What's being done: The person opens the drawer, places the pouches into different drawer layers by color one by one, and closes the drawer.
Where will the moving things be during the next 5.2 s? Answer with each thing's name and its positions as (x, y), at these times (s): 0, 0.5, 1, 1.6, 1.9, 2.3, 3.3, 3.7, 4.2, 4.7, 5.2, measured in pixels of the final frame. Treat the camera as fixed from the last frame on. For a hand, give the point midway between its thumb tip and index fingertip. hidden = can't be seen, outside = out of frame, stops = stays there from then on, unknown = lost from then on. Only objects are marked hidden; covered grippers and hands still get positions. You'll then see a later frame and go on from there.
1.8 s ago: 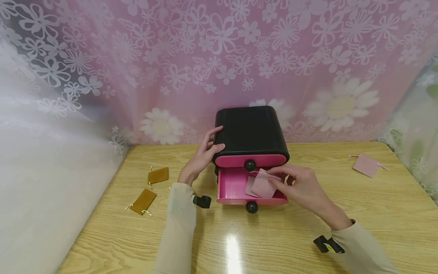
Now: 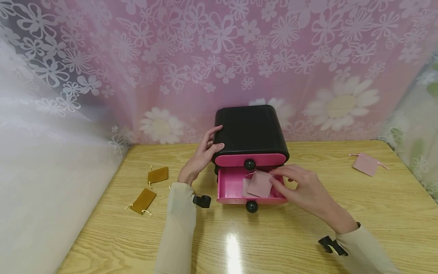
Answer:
right hand: (276, 181) (287, 181) (299, 179) (322, 173) (332, 171) (341, 166) (362, 160) (367, 158) (374, 157) (375, 157) (374, 162)

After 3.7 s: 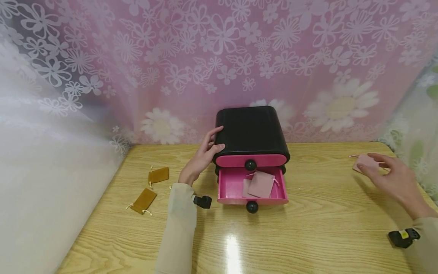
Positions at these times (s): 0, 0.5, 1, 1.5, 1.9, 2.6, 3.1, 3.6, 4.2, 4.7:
pink drawstring pouch: (366, 164) (366, 164) (364, 166) (363, 166) (361, 168) (358, 171) (353, 173) (348, 172) (344, 170) (334, 170)
right hand: (367, 160) (374, 158) (375, 159) (374, 164) (371, 166) (373, 167) (369, 167) (364, 166) (360, 169) (352, 170)

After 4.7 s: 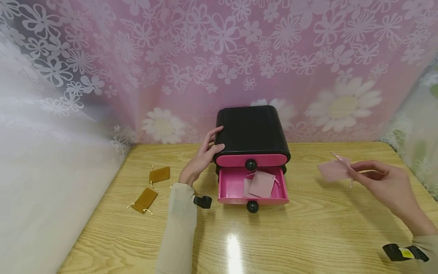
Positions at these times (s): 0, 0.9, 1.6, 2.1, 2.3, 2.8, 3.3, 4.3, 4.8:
pink drawstring pouch: (335, 170) (317, 175) (301, 175) (291, 173) (287, 173) (276, 175) (268, 173) (260, 181) (261, 182)
right hand: (353, 170) (339, 176) (323, 176) (312, 175) (308, 175) (295, 175) (283, 171) (274, 178) (275, 178)

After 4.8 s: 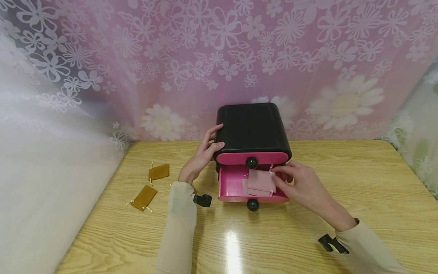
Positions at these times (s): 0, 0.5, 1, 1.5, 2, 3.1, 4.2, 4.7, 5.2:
right hand: (276, 177) (278, 176) (280, 177) (284, 181) (285, 195) (261, 211) (258, 205) (259, 201) (258, 197)

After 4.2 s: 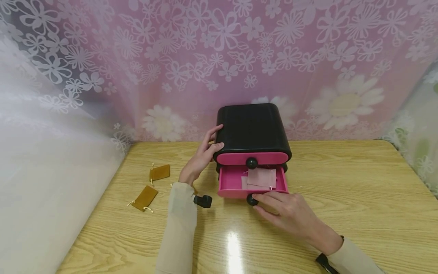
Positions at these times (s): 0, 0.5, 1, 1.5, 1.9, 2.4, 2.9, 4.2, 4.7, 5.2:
pink drawer with black knob: (253, 184) (252, 183) (253, 180) (252, 179) (252, 177) (252, 177) (252, 175) (251, 171) stops
left hand: (227, 134) (227, 134) (227, 134) (227, 134) (227, 134) (227, 134) (226, 134) (225, 135) (221, 141) (221, 158)
right hand: (258, 205) (259, 201) (258, 197) (257, 192) (258, 188) (258, 184) (258, 181) (268, 181) (295, 161) (289, 138)

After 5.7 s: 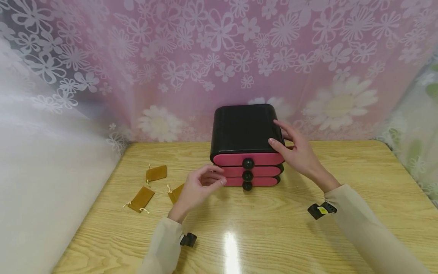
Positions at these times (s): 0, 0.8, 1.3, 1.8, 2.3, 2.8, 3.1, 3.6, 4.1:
pink drawer with black knob: (248, 181) (248, 181) (248, 182) (248, 185) (249, 189) (249, 192) stops
left hand: (229, 177) (248, 188) (253, 187) (254, 191) (254, 198) (254, 206) (254, 211) (254, 216) (254, 219)

